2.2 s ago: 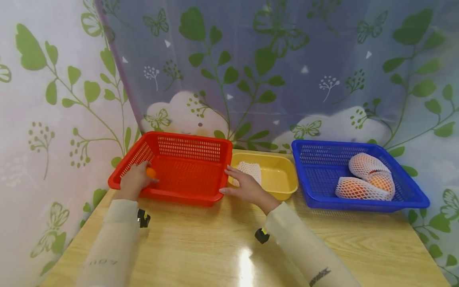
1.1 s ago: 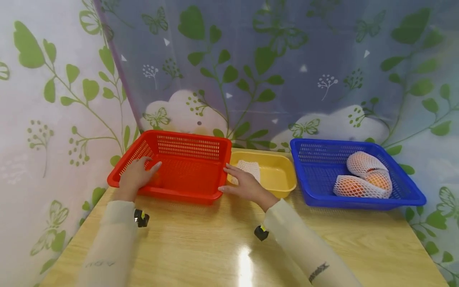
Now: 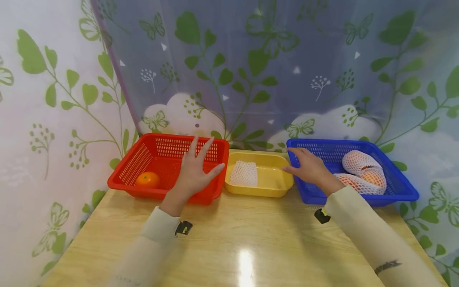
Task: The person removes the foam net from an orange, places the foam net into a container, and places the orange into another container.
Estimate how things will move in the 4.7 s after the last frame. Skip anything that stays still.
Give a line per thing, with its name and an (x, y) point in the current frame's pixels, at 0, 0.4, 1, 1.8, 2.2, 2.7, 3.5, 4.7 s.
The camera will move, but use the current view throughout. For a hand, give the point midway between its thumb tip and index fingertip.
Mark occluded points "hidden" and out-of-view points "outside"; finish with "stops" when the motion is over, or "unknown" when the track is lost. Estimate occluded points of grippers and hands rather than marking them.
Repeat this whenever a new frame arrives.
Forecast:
orange: (348, 183) (348, 183) (348, 183) (345, 184) (345, 184) (343, 181) (328, 169) (262, 210)
white foam net: (355, 184) (355, 184) (355, 184) (336, 182) (336, 182) (336, 181) (327, 171) (264, 213)
left hand: (219, 152) (258, 161) (296, 174) (302, 185) (303, 184) (303, 184) (303, 180) (260, 205)
right hand: (283, 157) (307, 158) (330, 174) (335, 182) (335, 180) (336, 175) (326, 166) (262, 208)

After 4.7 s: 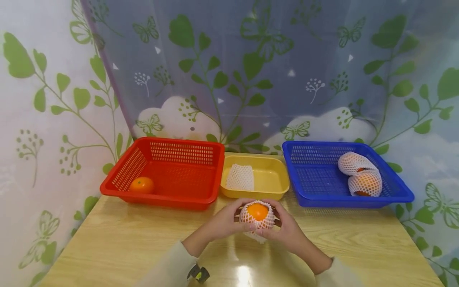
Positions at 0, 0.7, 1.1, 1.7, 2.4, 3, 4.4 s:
orange: (257, 214) (253, 227) (252, 228) (251, 228) (253, 230) stops
white foam net: (257, 221) (253, 234) stops
left hand: (256, 209) (251, 218) stops
right hand: (258, 212) (253, 221) (252, 222) (251, 222) (255, 219) stops

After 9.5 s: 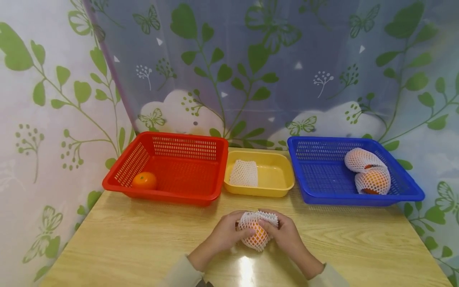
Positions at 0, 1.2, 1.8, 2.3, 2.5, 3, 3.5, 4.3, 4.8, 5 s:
white foam net: (257, 229) (254, 226) (254, 226) (254, 226) (254, 226) (256, 222) stops

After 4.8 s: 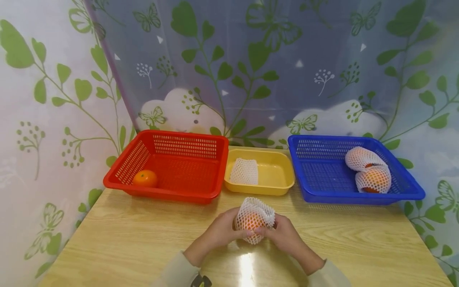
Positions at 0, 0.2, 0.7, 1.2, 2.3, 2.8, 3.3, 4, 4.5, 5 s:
white foam net: (255, 218) (254, 217) (253, 216) (253, 216) (256, 216) (254, 216) (251, 216) (254, 216) (255, 212) (256, 205)
left hand: (251, 218) (251, 218) (248, 217) (247, 215) (252, 217) (246, 216) (245, 211) (250, 218) (246, 213) (247, 211)

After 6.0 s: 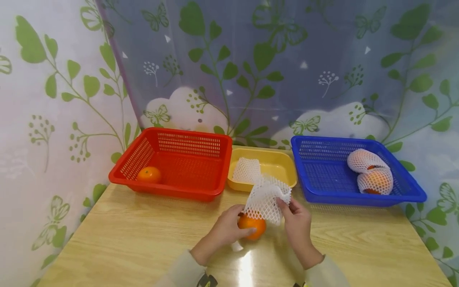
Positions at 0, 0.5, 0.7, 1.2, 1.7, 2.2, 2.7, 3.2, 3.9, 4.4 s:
orange: (252, 226) (253, 225) (253, 225) (254, 226) (254, 226) (254, 227) (253, 227) (254, 227) (254, 231) (250, 235)
white foam net: (267, 199) (272, 180) (272, 174) (271, 167) (267, 163) (266, 166) (267, 166) (267, 164) (270, 167) (270, 167)
left hand: (252, 215) (254, 216) (254, 216) (255, 217) (255, 217) (255, 218) (255, 218) (255, 220) (257, 224) (254, 227)
right hand: (275, 194) (279, 178) (279, 174) (279, 165) (274, 158) (275, 159) (262, 166) (258, 168) (246, 167) (227, 169)

